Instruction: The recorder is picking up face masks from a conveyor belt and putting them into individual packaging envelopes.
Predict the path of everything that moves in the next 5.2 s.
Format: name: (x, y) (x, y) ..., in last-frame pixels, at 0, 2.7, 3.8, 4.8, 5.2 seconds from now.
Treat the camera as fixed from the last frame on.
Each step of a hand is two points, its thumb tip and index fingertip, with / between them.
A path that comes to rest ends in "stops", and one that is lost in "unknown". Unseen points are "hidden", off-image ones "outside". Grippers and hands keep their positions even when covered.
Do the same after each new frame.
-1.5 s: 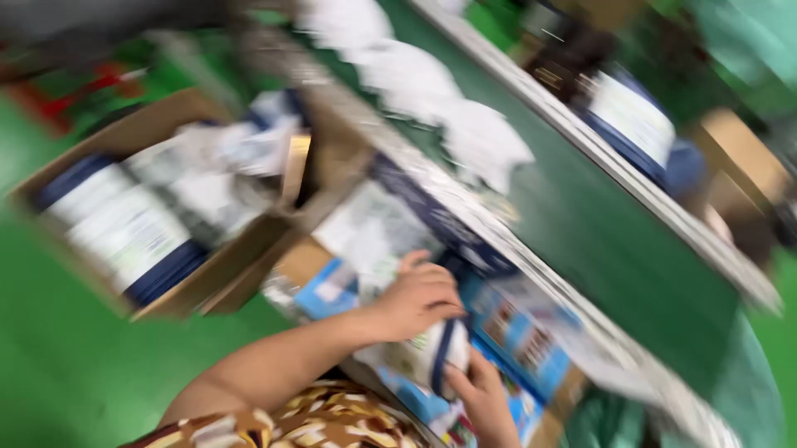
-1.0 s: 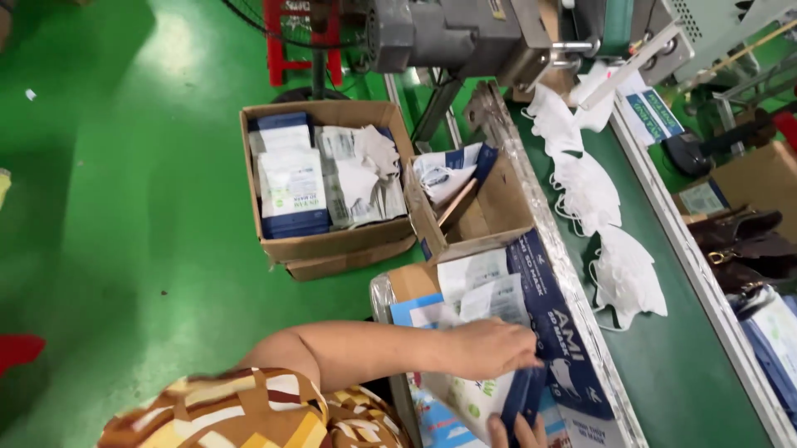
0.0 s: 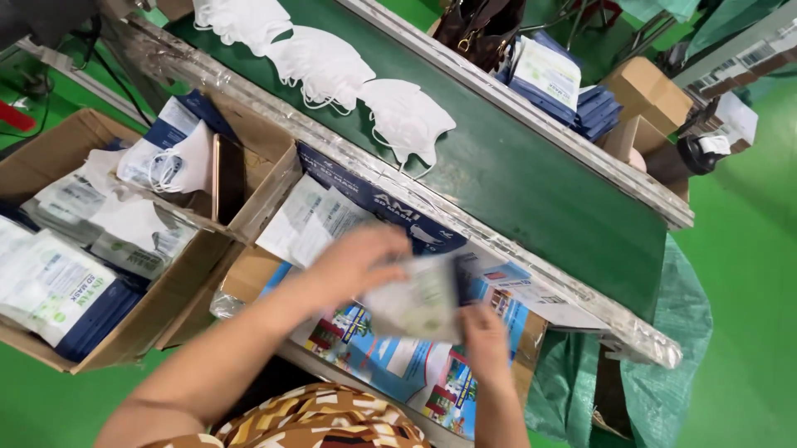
white and navy mask pouch: (417, 299) (707, 255) stops
white and navy mask pouch: (334, 228) hidden hidden (417, 231) (411, 264)
stack of white face masks: (405, 118) (399, 322) (403, 302) (407, 302) (464, 303)
left hand: (401, 276)/(403, 252) (356, 312)/(356, 294) unknown
right hand: (445, 316)/(447, 316) (391, 331)/(390, 317) (402, 318)/(412, 289) (413, 320)/(425, 303) (434, 327)/(434, 321)

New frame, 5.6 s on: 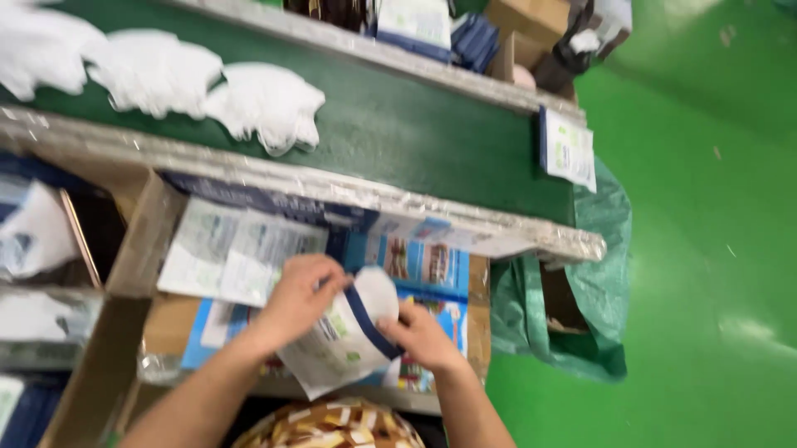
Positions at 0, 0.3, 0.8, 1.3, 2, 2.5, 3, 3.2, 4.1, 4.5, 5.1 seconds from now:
white and navy mask pouch: (336, 339) (343, 309) (340, 338) (327, 326) (541, 141) (541, 141) (541, 141) (541, 141) hidden hidden hidden
white and navy mask pouch: (274, 253) (274, 253) (274, 253) (274, 253) (274, 253) (274, 253) (274, 253) (274, 253) (274, 253) (299, 244) (352, 304)
stack of white face masks: (265, 105) (265, 105) (265, 105) (265, 105) (293, 112) (350, 162) (388, 280) (388, 279) (421, 279) (341, 327) (368, 289)
left hand: (353, 283)/(346, 284) (357, 278)/(348, 278) (347, 315)/(348, 303) (324, 309)/(321, 302) (333, 144)/(290, 86) (330, 167)/(340, 157) (374, 301)/(383, 238) (375, 295)/(391, 245) (329, 270)/(326, 258) (330, 259)/(322, 257) (360, 282)/(353, 266)
right hand: (378, 326)/(372, 317) (374, 332)/(367, 318) (353, 316)/(355, 309) (351, 328)/(362, 325) (394, 312)/(390, 305) (418, 286)/(418, 260) (401, 295)/(418, 265) (396, 296)/(410, 269) (423, 291)/(423, 281) (370, 312)/(374, 292) (371, 319)/(365, 302)

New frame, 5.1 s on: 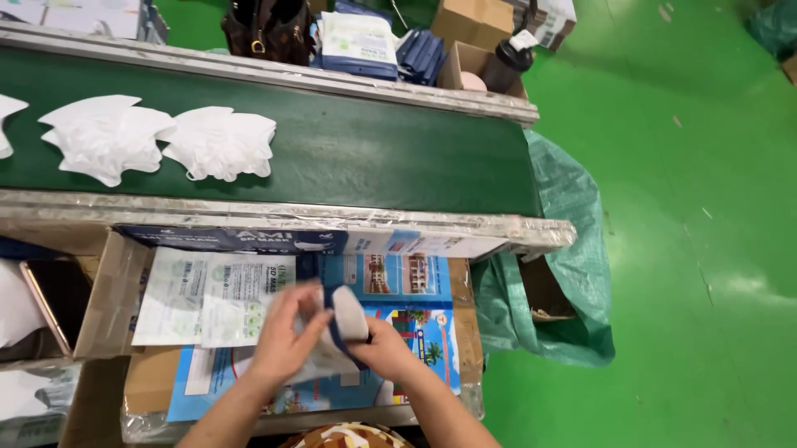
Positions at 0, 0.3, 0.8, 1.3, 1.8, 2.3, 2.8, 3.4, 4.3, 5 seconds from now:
white and navy mask pouch: (311, 339) (311, 371) (307, 383) (303, 378) (306, 346) (302, 336) (295, 351) (489, 157) stops
stack of white face masks: (220, 143) (220, 143) (220, 143) (220, 143) (220, 143) (220, 143) (220, 143) (238, 146) (365, 305) (505, 377)
left hand: (325, 312)/(317, 297) (322, 314)/(322, 314) (339, 332)/(336, 325) (331, 334)/(325, 328) (319, 311)/(306, 306) (319, 315)/(307, 310) (311, 316)/(298, 313) (274, 182)/(215, 128) (344, 325)/(340, 263) (302, 295)/(298, 276)
right hand: (346, 347)/(338, 330) (353, 360)/(341, 347) (351, 341)/(352, 325) (348, 335)/(351, 329) (363, 324)/(366, 320) (343, 315)/(347, 310) (347, 325)/(352, 320) (392, 296)/(382, 288) (370, 317)/(378, 285) (408, 321)/(402, 306)

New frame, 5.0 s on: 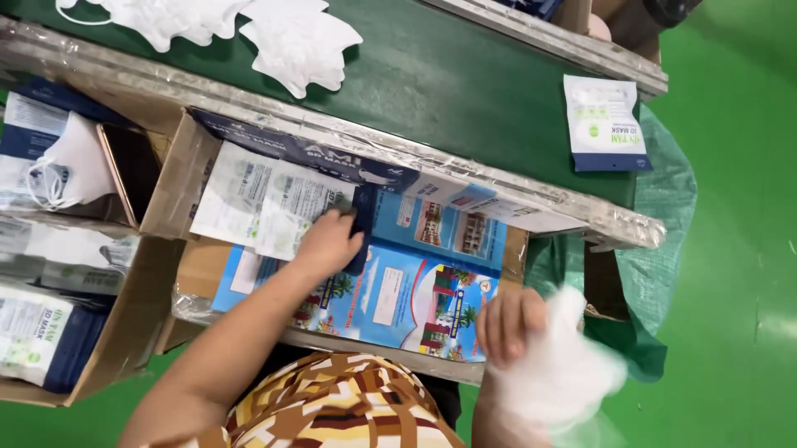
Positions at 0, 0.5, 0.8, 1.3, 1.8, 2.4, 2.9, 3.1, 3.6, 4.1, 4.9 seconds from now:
white and navy mask pouch: (305, 214) (308, 202) (339, 226) (352, 297) (354, 310) (369, 278) (631, 127) stops
white and navy mask pouch: hidden hidden hidden (310, 213) (310, 213) (310, 213) (310, 213) (310, 213) (310, 213) (310, 213) (342, 199)
stack of white face masks: (557, 367) (381, 284) (416, 252) (401, 250) hidden hidden hidden hidden hidden hidden hidden
stack of white face masks: (300, 45) (300, 45) (300, 45) (300, 45) (300, 45) (300, 45) (317, 15) (410, 125) (404, 262) (407, 277) (371, 255)
left hand: (355, 227)/(354, 208) (352, 225)/(346, 220) (378, 262)/(373, 257) (374, 242)/(368, 241) (392, 269)/(384, 261) (372, 248)/(373, 239) (323, 55)/(314, 23) (380, 141)/(388, 133) (381, 276)/(410, 218) (371, 256)/(394, 225) (361, 245)/(361, 238)
right hand: (462, 283)/(459, 265) (392, 282)/(394, 260) (397, 258)/(399, 251) (395, 283)/(384, 268) (395, 281)/(399, 257) (415, 272)/(415, 268) (432, 267)/(425, 253) (478, 230)/(475, 207) (401, 267)/(416, 233) (415, 283)/(412, 265) (384, 271)/(389, 255)

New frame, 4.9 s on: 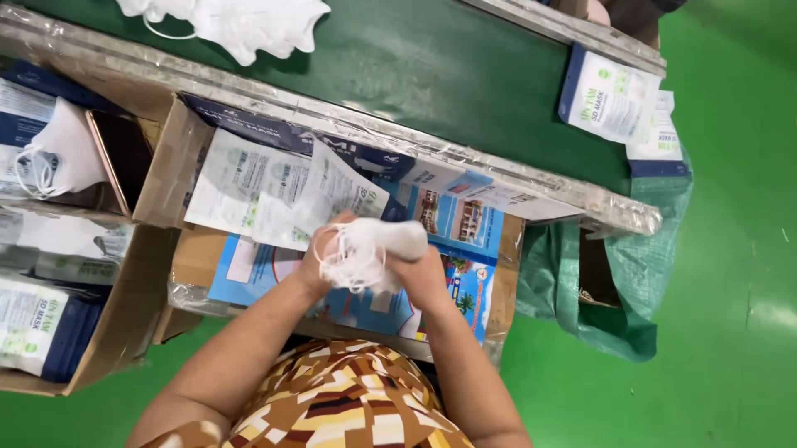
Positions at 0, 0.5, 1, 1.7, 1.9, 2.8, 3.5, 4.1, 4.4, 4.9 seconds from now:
white and navy mask pouch: (342, 193) (358, 267) (366, 250) (359, 296) (366, 275) (572, 76) stops
white and navy mask pouch: (284, 199) (284, 199) (284, 199) (284, 199) (284, 199) (284, 199) (284, 199) (284, 199) (316, 216) (358, 268)
stack of white face masks: (371, 249) (401, 247) hidden hidden hidden hidden hidden hidden hidden hidden
stack of white face masks: (261, 25) (261, 25) (261, 25) (261, 25) (261, 25) (451, 204) (427, 259) (465, 238) (411, 253) (397, 248)
left hand: (362, 239)/(361, 232) (379, 229)/(377, 210) (370, 212)/(367, 212) (389, 256)/(376, 250) (387, 247)/(370, 243) (404, 203)/(410, 182) (391, 256)/(415, 213) (358, 235)/(355, 225) (347, 210)/(339, 209) (363, 245)/(356, 241)
right hand: (385, 265)/(389, 249) (385, 274)/(382, 258) (390, 277)/(388, 265) (396, 261)/(397, 257) (403, 265)/(407, 265) (453, 232)/(469, 195) (398, 267)/(415, 233) (455, 249)/(457, 242) (410, 269)/(410, 252) (378, 248)/(379, 242)

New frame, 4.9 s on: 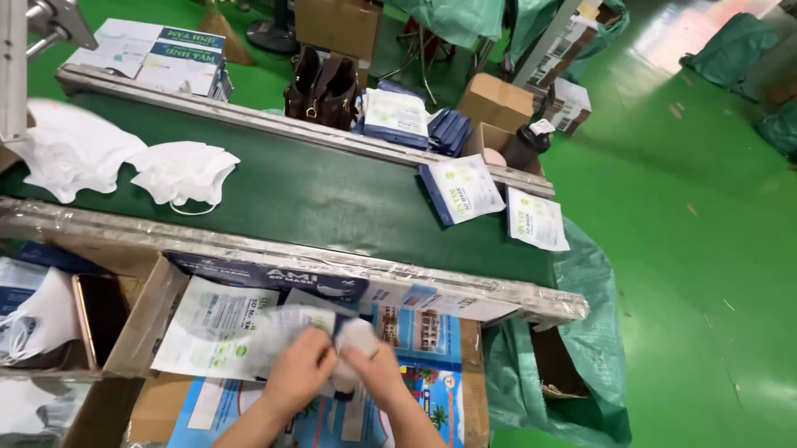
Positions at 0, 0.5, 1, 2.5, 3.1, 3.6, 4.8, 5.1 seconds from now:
white and navy mask pouch: (299, 342) (321, 401) (342, 385) outside outside (317, 367) (453, 265) (505, 217)
white and navy mask pouch: (318, 309) (324, 318) (446, 378) (263, 310) (258, 319) (274, 323) stops
left hand: (332, 350)/(325, 347) (330, 346)/(328, 346) (347, 343)/(336, 344) outside outside (315, 365)/(318, 351) (291, 269)/(272, 236) (325, 204)/(289, 156)
right hand: (348, 353)/(349, 347) (350, 385)/(342, 373) (382, 355)/(405, 326) (213, 328)/(217, 319) (246, 395)/(238, 352) (345, 368)/(339, 350) (457, 322)/(438, 315) (393, 373)/(386, 369)

